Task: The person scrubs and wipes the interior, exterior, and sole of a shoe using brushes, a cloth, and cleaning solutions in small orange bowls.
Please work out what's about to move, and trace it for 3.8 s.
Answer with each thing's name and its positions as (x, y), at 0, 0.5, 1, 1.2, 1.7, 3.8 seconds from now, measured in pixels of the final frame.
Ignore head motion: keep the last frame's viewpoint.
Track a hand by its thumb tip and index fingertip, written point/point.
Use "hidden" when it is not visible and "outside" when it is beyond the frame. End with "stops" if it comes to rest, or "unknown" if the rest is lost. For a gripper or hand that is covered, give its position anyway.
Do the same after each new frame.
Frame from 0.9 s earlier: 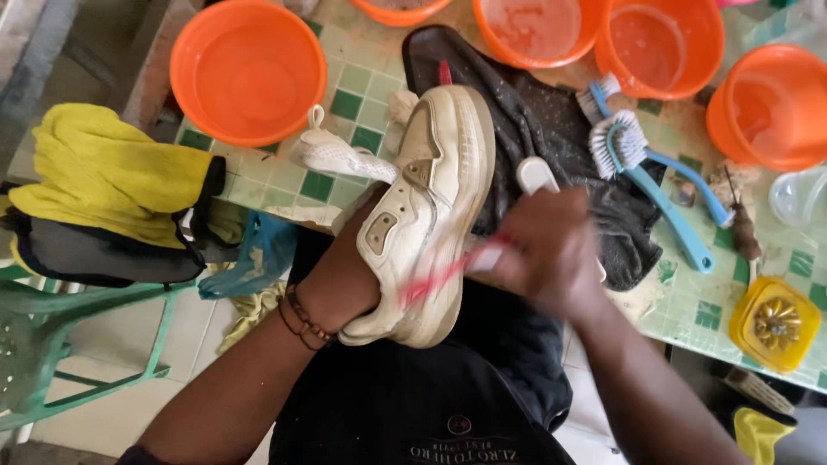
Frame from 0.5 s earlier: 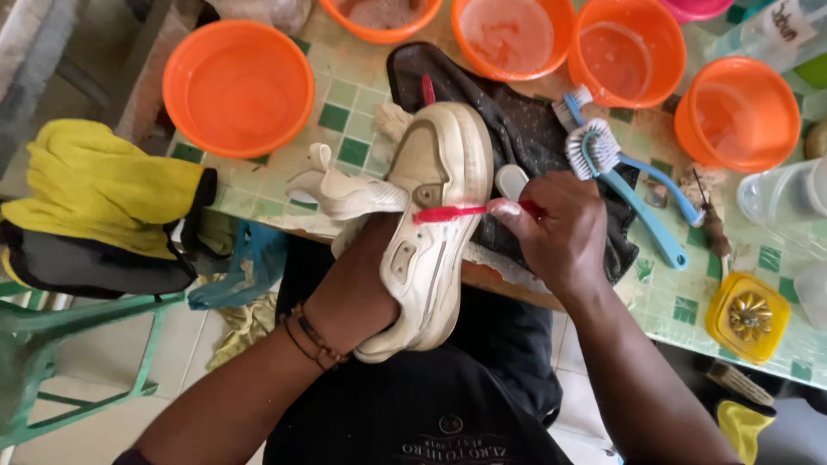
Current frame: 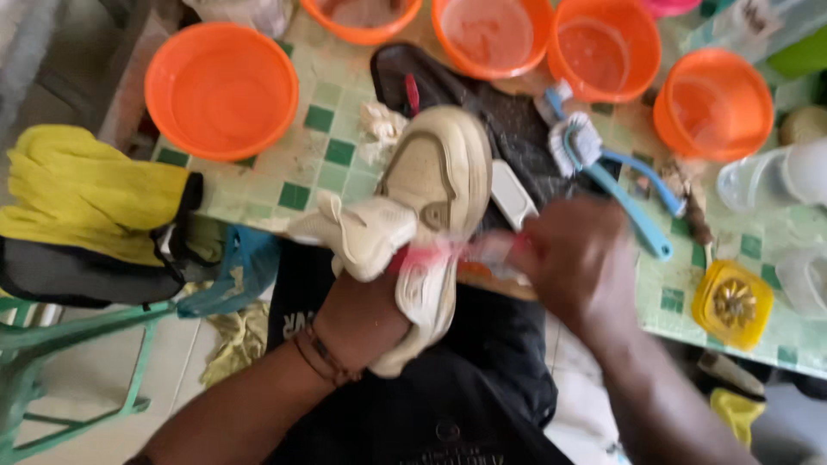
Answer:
red toothbrush: (459, 251) (464, 282) (465, 243) (476, 223) (495, 215) (477, 232)
left hand: (345, 268)/(399, 357) (432, 276)/(439, 242) (418, 278)/(412, 255) (413, 284)/(405, 263) (411, 300)/(394, 284) (396, 274)/(415, 263)
right hand: (486, 255)/(544, 269) (486, 279)/(520, 271) (503, 201)/(528, 237) (504, 199)/(534, 238) (554, 176)/(565, 223) (505, 240)/(539, 256)

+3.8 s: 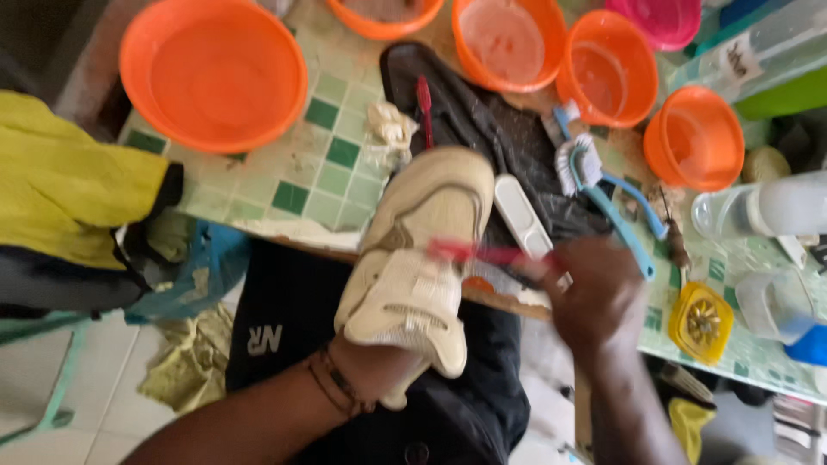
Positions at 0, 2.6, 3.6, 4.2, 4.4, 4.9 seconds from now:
white sneaker: (416, 265) (451, 260) (457, 247) (383, 238) (401, 257) (418, 295)
red toothbrush: (491, 256) (609, 131) (577, 65) (538, 195) (500, 270) (532, 263)
left hand: (390, 293)/(413, 282) (456, 388)/(468, 365) (440, 293)/(463, 260) (425, 313)/(441, 294) (453, 333)/(463, 315) (489, 369)/(479, 281)
right hand: (524, 266)/(554, 284) (615, 189)/(633, 199) (616, 81)/(627, 109) (573, 207)/(601, 243) (559, 269)/(576, 294) (569, 288)/(587, 299)

